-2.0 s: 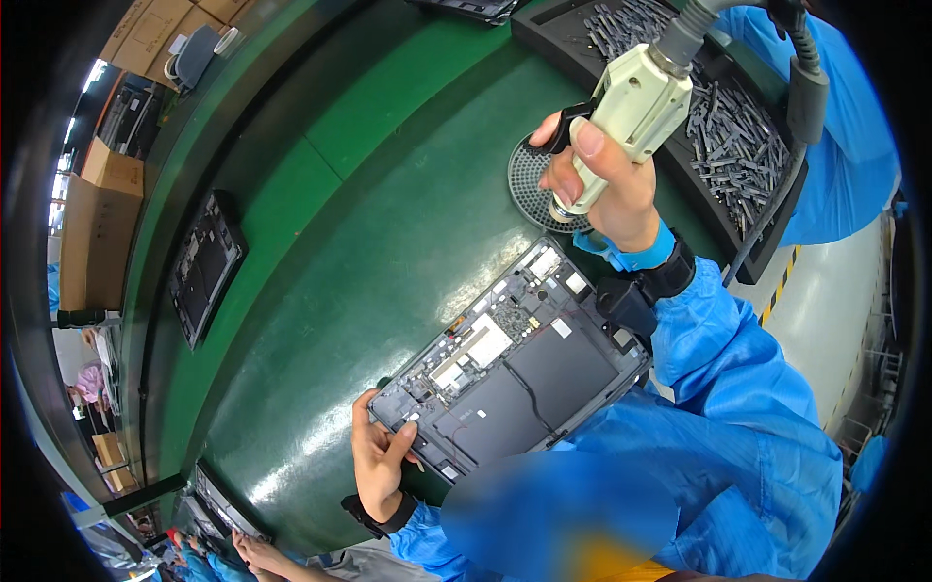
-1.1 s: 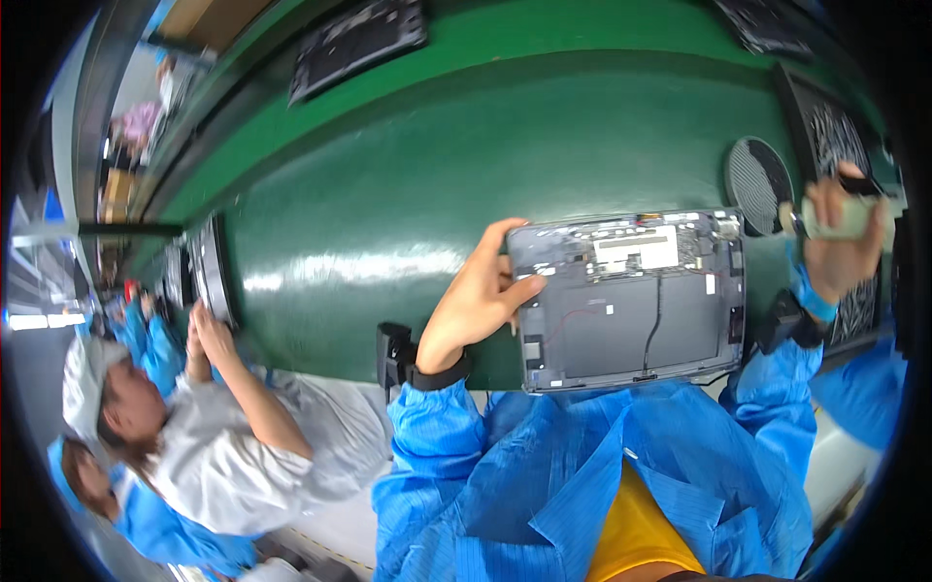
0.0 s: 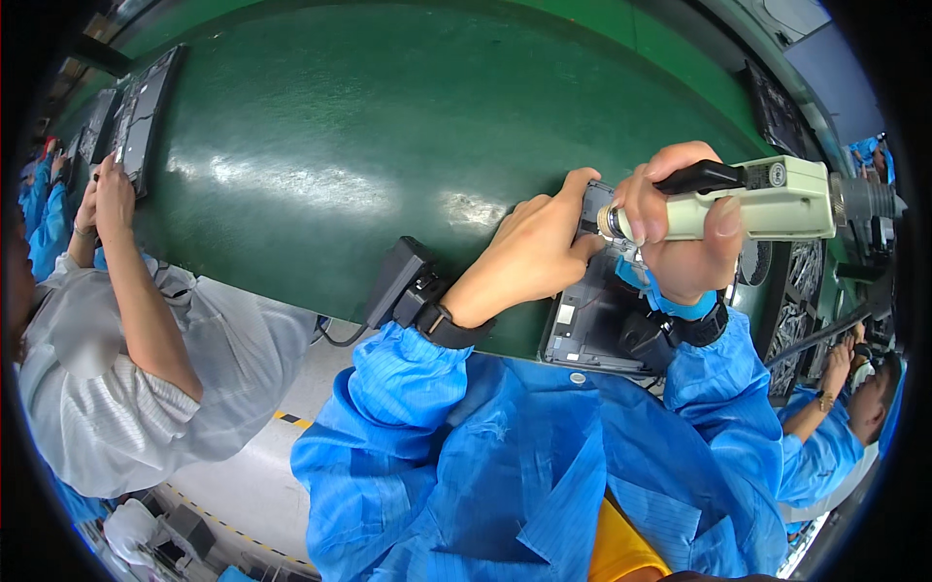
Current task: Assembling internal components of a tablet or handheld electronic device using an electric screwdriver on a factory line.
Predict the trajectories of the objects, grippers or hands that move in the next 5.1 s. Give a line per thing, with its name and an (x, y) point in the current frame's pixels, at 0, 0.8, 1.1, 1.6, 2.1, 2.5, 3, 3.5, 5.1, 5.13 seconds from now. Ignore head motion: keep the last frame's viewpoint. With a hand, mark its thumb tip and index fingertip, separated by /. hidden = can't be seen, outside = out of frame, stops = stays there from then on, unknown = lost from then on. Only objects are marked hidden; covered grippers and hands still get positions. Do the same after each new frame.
cream electric screwdriver: (735, 204) (784, 221) (821, 283) (874, 311) (871, 283) (865, 274) (849, 302) (796, 298) (705, 328) (702, 335)
open gray tablet chassis: (604, 298) (621, 277) (634, 282) (633, 292) (626, 294) (630, 292) (653, 303) (624, 295) (626, 315) (626, 313)
left hand: (591, 245)/(583, 182) (583, 225)/(584, 159) (580, 211)/(576, 172) (569, 237)/(561, 173) (559, 238)/(549, 172) (563, 233)/(551, 169) (571, 281)/(559, 189) (585, 286)/(569, 193) (610, 285)/(598, 199) (611, 285)/(600, 198)
right hand: (745, 216)/(658, 162) (717, 142)/(677, 109) (838, 250)/(822, 201) (838, 284)/(817, 253) (824, 260)/(797, 236) (821, 254)/(793, 231) (869, 317)/(852, 265) (817, 322)/(705, 220) (784, 327)/(674, 239) (780, 332)/(672, 235)

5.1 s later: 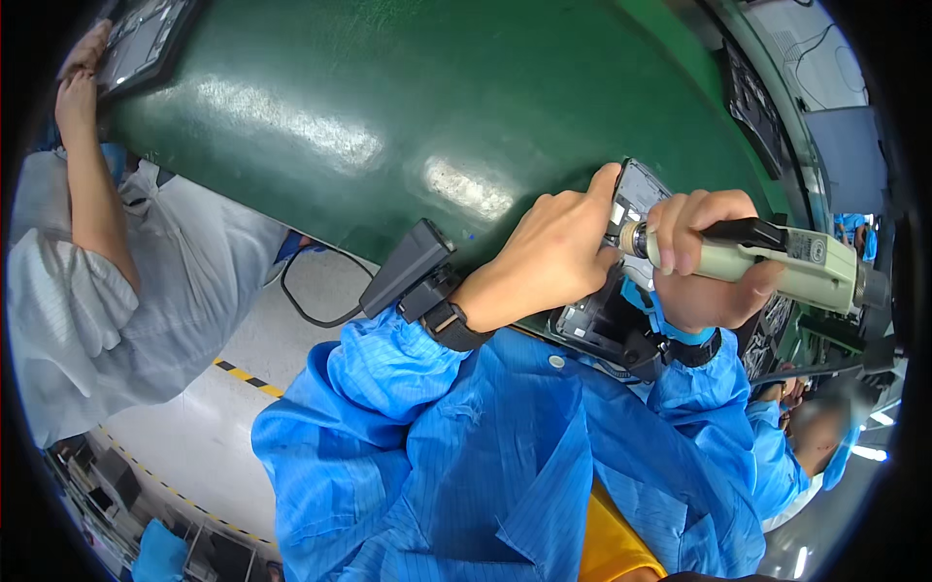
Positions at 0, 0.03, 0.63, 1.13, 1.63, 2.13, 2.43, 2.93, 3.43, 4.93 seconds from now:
cream electric screwdriver: (757, 256) (753, 257) (773, 353) (748, 321) (740, 305) (755, 340) stops
open gray tablet chassis: (619, 284) (619, 281) (652, 274) (647, 269) (635, 266) (636, 268) (652, 272) (638, 256) (635, 192) (671, 35)
open gray tablet chassis: (753, 109) (753, 109) (753, 109) (753, 109) (753, 109) (753, 109) (753, 109) (753, 109) (753, 109) (766, 89)
left hand: (607, 252)/(610, 169) (607, 252)/(612, 168) (559, 215)/(560, 166) (559, 184)/(526, 161) (535, 184)/(509, 150) (534, 230)/(509, 149) (538, 261)/(515, 181) (564, 253)/(522, 202) (512, 186)/(500, 141) (625, 5)/(619, 1)
right hand: (790, 290)/(699, 204) (787, 295)/(698, 200) (805, 365)/(798, 311) (764, 306)/(755, 288) (723, 304)/(731, 290) (696, 324)/(706, 316) (671, 325)/(674, 314) (662, 312)/(662, 311) (728, 203)/(723, 197) (783, 146)/(776, 145)

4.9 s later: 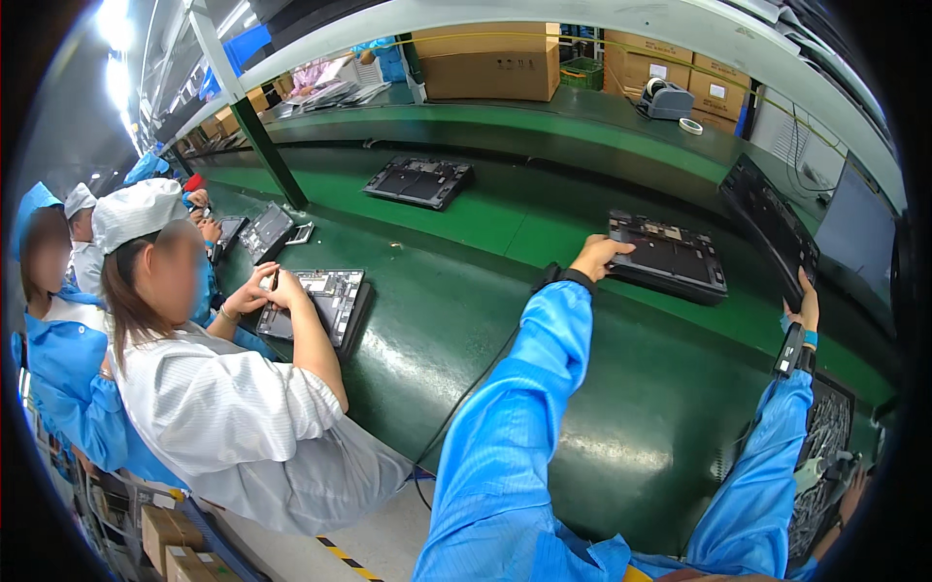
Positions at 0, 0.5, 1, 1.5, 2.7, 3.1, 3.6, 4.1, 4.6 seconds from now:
open gray tablet chassis: (666, 256) (651, 243) (598, 242) stops
open gray tablet chassis: (769, 226) (698, 328) (658, 454) (661, 457) (652, 458) stops
small black and silver speaker module: hidden (631, 467) (631, 467) (631, 467) (653, 466) (630, 455) (622, 445) (621, 418) (610, 422)
left hand: (631, 247)/(629, 243) (622, 245)/(625, 254) (605, 414)/(599, 385) (600, 426)/(603, 385) (618, 449)/(611, 446) (613, 451)/(615, 449) (608, 446)/(613, 428) (610, 414)/(619, 405) (600, 412)/(603, 405)
right hand: (801, 267)/(797, 271) (752, 375)/(746, 368) (717, 480)/(715, 472) (707, 489)/(725, 482) (648, 478)/(660, 466) (627, 463)/(637, 452) (623, 456)/(641, 443) (664, 430)/(667, 421) (624, 420)/(622, 428)

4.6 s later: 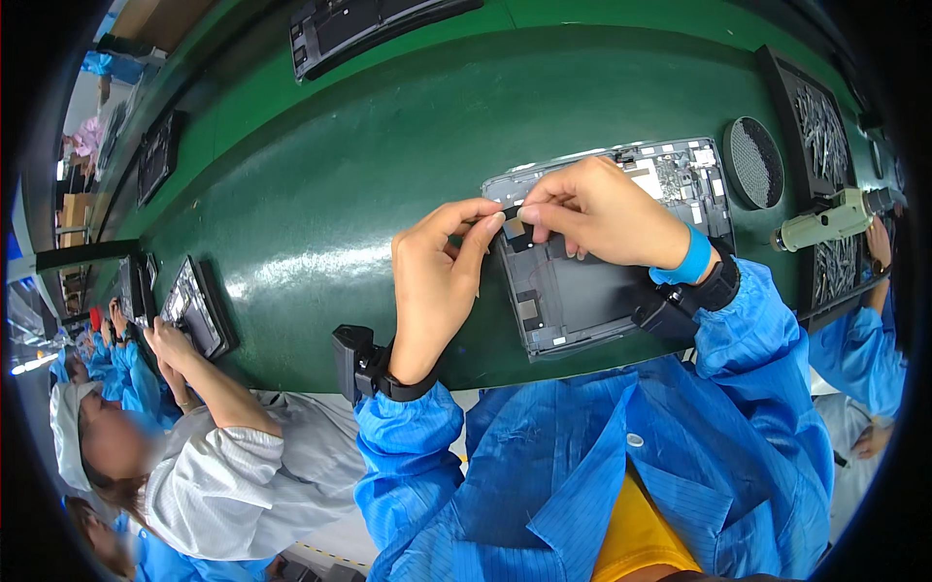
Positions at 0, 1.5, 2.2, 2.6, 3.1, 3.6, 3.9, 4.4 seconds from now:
cream electric screwdriver: (827, 221) (827, 221) (827, 221) (827, 221) (834, 225) (850, 170) (825, 156) (820, 159)
open gray tablet chassis: (609, 247) (609, 247) (609, 247) (618, 235) (616, 242) (622, 244) (629, 239) (635, 240)
small black and silver speaker module: (514, 226) (506, 244) (499, 244) (505, 239) (502, 238) hidden hidden hidden
left hand: (490, 220)/(489, 207) (517, 274)/(497, 224) (510, 261)/(491, 225) (520, 245)/(472, 192) (521, 240)/(488, 184) (502, 249)/(478, 186) stops
right hand: (530, 216)/(537, 226) (531, 224)/(534, 223) (529, 228)/(534, 226) (538, 227)/(545, 222) (837, 216)/(848, 191) (842, 141)/(822, 132) (807, 119)/(797, 124) (799, 121)/(784, 117)

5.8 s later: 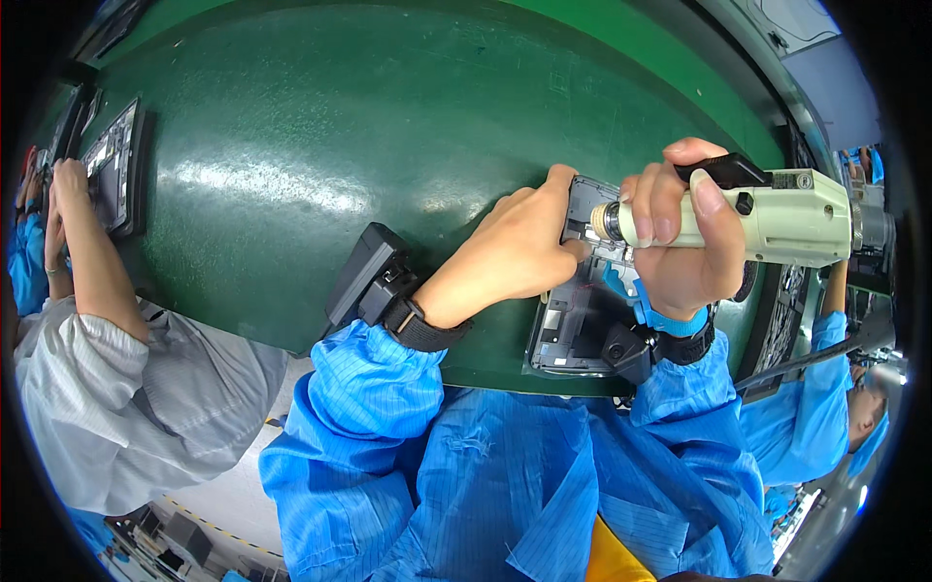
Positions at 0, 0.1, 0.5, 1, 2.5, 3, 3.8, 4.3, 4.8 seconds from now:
cream electric screwdriver: (743, 221) (758, 229) (741, 230) (762, 228) (821, 300) (827, 334) (759, 315) (722, 312) (704, 326)
open gray tablet chassis: (590, 288) (595, 286) (589, 289) (608, 286) (650, 285) (643, 292) (610, 291) stops
left hand: (572, 247)/(561, 202) (576, 247)/(564, 202) (580, 243)/(572, 187) (582, 242)/(573, 186) (540, 220)/(531, 152) (559, 236)/(563, 165) (570, 243)/(589, 163) stops
right hand: (712, 185)/(668, 139) (715, 190)/(673, 145) (683, 179)/(650, 150) (661, 180)/(651, 150) (795, 265)/(785, 254) (819, 313)/(813, 276) (752, 280)/(706, 209) (735, 273)/(687, 211) (718, 262)/(680, 191)

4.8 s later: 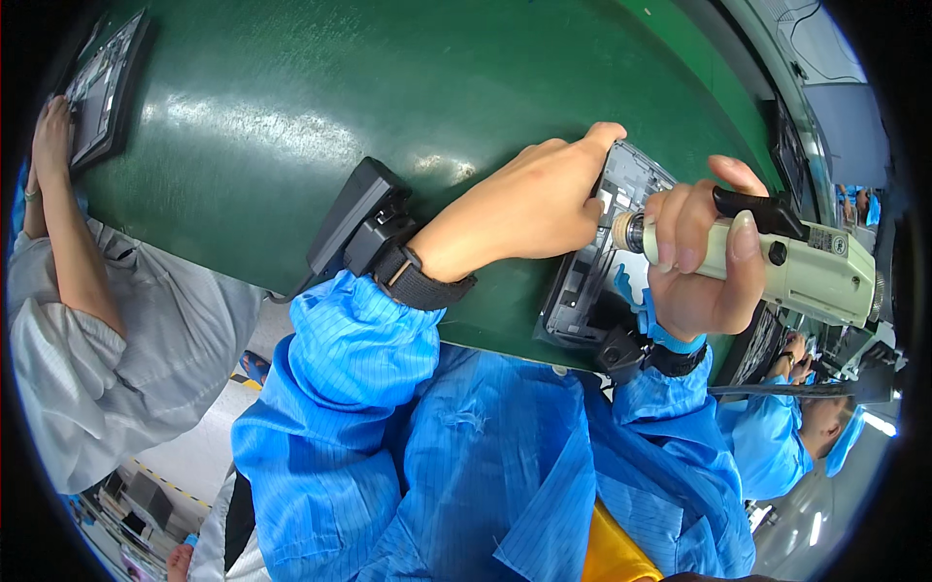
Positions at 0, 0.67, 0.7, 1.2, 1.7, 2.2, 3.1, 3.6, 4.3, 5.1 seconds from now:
cream electric screwdriver: (765, 259) (810, 296) (819, 297) (844, 345) (812, 352) (798, 306) (791, 320) stops
open gray tablet chassis: (609, 262) (616, 262) (624, 262) (666, 242) (651, 238) (648, 243) (628, 240) (629, 216) outside outside
open gray tablet chassis: (786, 148) (786, 148) (786, 148) (786, 148) (786, 148) (786, 148) (786, 148) (786, 148) (786, 148) (775, 120)
left hand: (586, 199)/(615, 131) (592, 200)/(621, 131) (596, 201)/(626, 133) (428, 361)/(432, 248) (576, 135)/(555, 94) (436, 391)/(389, 334) (487, 281)/(442, 289) (547, 131)/(543, 144) outside (713, 74)/(688, 49)
right hand: (744, 225)/(712, 157) (730, 214)/(698, 187) (731, 213)/(701, 189) (842, 330)/(850, 261) (811, 324)/(813, 299) (752, 282)/(759, 276) (698, 308)/(697, 289) (687, 299)/(691, 279) (649, 165)/(642, 154) (634, 167)/(630, 165)

